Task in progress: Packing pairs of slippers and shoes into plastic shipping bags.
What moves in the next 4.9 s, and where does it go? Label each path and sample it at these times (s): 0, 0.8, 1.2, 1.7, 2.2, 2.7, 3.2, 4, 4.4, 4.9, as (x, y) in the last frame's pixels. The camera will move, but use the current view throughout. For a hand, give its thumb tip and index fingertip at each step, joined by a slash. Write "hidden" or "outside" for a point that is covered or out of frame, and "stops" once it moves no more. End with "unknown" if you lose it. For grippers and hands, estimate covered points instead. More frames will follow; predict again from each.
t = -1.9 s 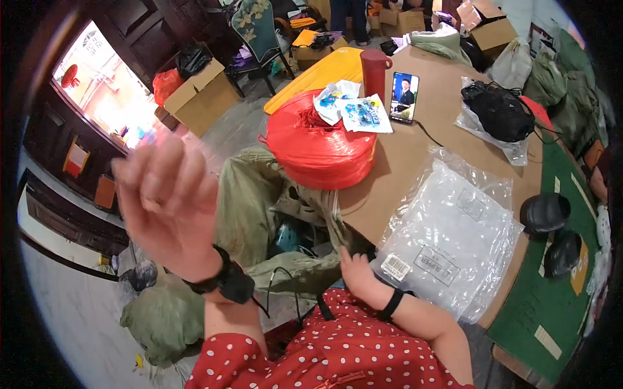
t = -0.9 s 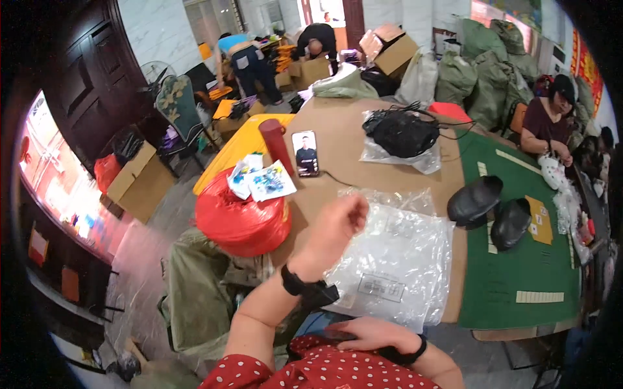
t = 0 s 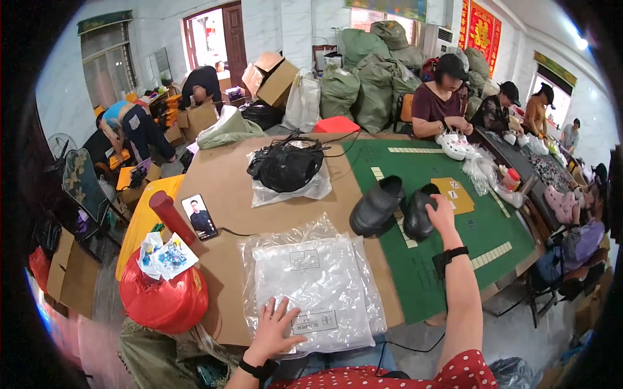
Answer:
pair of black slippers: (397, 209) (427, 232) (449, 234) (438, 256) (440, 255) (429, 277) (423, 289) (423, 303) (386, 303) (384, 301)
clear plastic zip bag with barcode label: (310, 292) (310, 292) (310, 292) (310, 292) (356, 288) (350, 253) (350, 248) (343, 221) (334, 220) (332, 216)
left hand: (306, 339)/(297, 310) (329, 336)/(329, 307) (335, 334)/(336, 305) (334, 328)/(336, 299) (335, 326)/(337, 296) (344, 289)/(341, 259) (344, 305)/(345, 283) (332, 265)/(326, 252) (333, 256)/(333, 250) (337, 257)/(341, 249)
right hand: (428, 207)/(433, 197) (439, 234)/(440, 213) (458, 239)/(461, 229) (446, 263)/(457, 247) (455, 261)/(462, 249) (438, 287)/(441, 272) (441, 301)/(441, 282) (432, 313)/(440, 291) (417, 308)/(403, 291) (414, 309)/(410, 294)

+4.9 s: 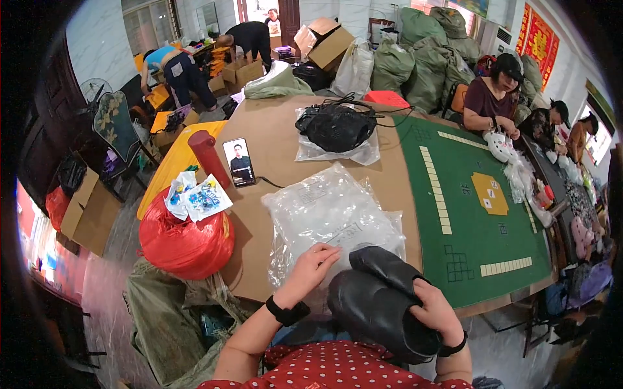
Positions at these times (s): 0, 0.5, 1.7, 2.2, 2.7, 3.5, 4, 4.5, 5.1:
pair of black slippers: (383, 301) (380, 287) (341, 278) (334, 286) stops
clear plastic zip bag with barcode label: (331, 216) (327, 197) (305, 190) (310, 188) (325, 199) (334, 205) (335, 207) (330, 210) (334, 216)
left hand: (336, 257)/(339, 250) (331, 260)/(334, 247) (321, 270)/(327, 260) (300, 261)/(286, 240) (294, 257)/(287, 249) (283, 249)/(278, 248) (282, 247)/(278, 246) (278, 249)/(275, 244) (279, 250)/(280, 247)
right hand: (413, 309)/(409, 294) (401, 302)/(402, 286) (342, 328)/(351, 292) (374, 235)/(384, 209) (374, 253)/(377, 230) (377, 254)/(380, 237) (376, 259)/(378, 247) (376, 265)/(378, 257) (377, 262)/(380, 259)

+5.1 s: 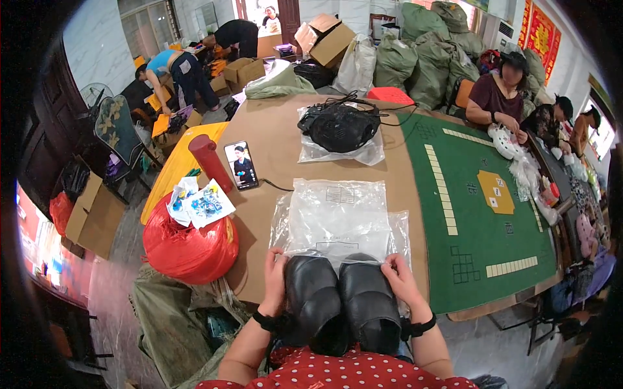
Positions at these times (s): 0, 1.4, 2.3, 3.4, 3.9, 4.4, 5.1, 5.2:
clear plastic zip bag with barcode label: (340, 220) (338, 216) (334, 221) (340, 230) (355, 232) (349, 238) (346, 247) (347, 251)
left hand: (285, 254)/(286, 251) (282, 266)/(285, 255) (290, 273)/(287, 267) (299, 297)/(287, 273) (302, 294)/(295, 270) (302, 297)/(293, 281) (300, 300)/(294, 299) (298, 305)/(294, 303)
right hand: (383, 266)/(386, 263) (380, 271)/(383, 268) (380, 273)/(378, 268) (383, 289)/(388, 276) (401, 291)/(397, 263) (394, 289)/(397, 282) (399, 293)/(401, 293) (400, 300)/(403, 300)

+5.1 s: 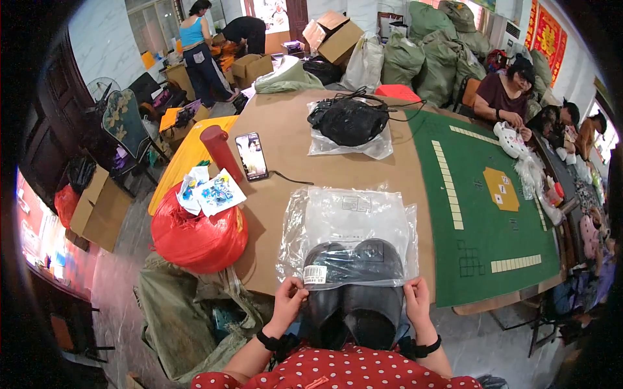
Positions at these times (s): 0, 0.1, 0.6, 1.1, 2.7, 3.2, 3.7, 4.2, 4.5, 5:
pair of black slippers: (351, 292) (351, 292) (351, 284) (363, 241) (353, 225) stops
clear plastic zip bag with barcode label: (354, 238) (354, 242) (351, 273) (361, 236) (347, 232) (348, 235) (345, 235) stops
left hand: (308, 290)/(301, 289) (305, 296)/(301, 294) (303, 328)/(303, 319) (327, 284)/(315, 261) (292, 282)/(293, 263) (288, 278)/(292, 284) (282, 274)/(285, 280) (355, 295)/(355, 283) (387, 289)/(391, 280) (382, 285)/(383, 278)
right hand: (405, 286)/(408, 286) (406, 293)/(409, 293) (386, 348)/(396, 328) (389, 288)/(412, 267) (343, 292)/(337, 267) (387, 290)/(395, 269) (404, 281)/(402, 286) (401, 280)/(399, 288) (401, 281)/(395, 288) (390, 284)/(392, 278)

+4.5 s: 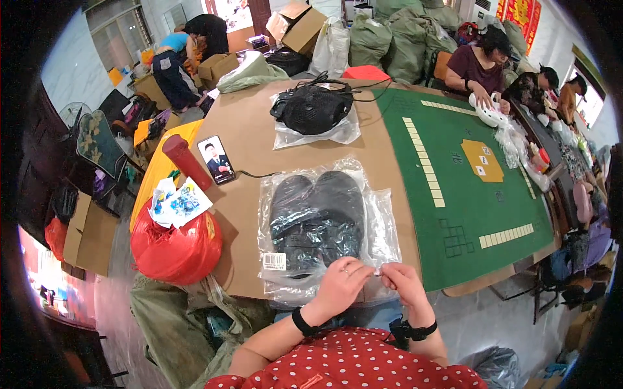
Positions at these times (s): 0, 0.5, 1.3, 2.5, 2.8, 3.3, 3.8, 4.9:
pair of black slippers: (317, 222) (317, 222) (317, 222) (317, 222) (317, 222) (343, 225) (352, 223) (322, 225)
clear plastic zip bag with barcode label: (315, 228) (313, 226) (327, 226) (343, 223) (343, 225) (346, 228) (354, 226) (324, 227)
left hand: (368, 279)/(371, 270) (362, 276)/(362, 269) (344, 277)/(345, 271) (285, 279)/(285, 274) (289, 265)/(284, 251) (327, 264)/(312, 257) (327, 275)/(316, 250) (302, 262)/(285, 257)
right hand: (383, 268)/(378, 276) (371, 273)/(372, 267) (395, 265)/(398, 264) (422, 253)/(425, 250) (420, 248)/(420, 239) (380, 258)/(391, 240) (380, 263)/(394, 238) (355, 274)/(367, 242)

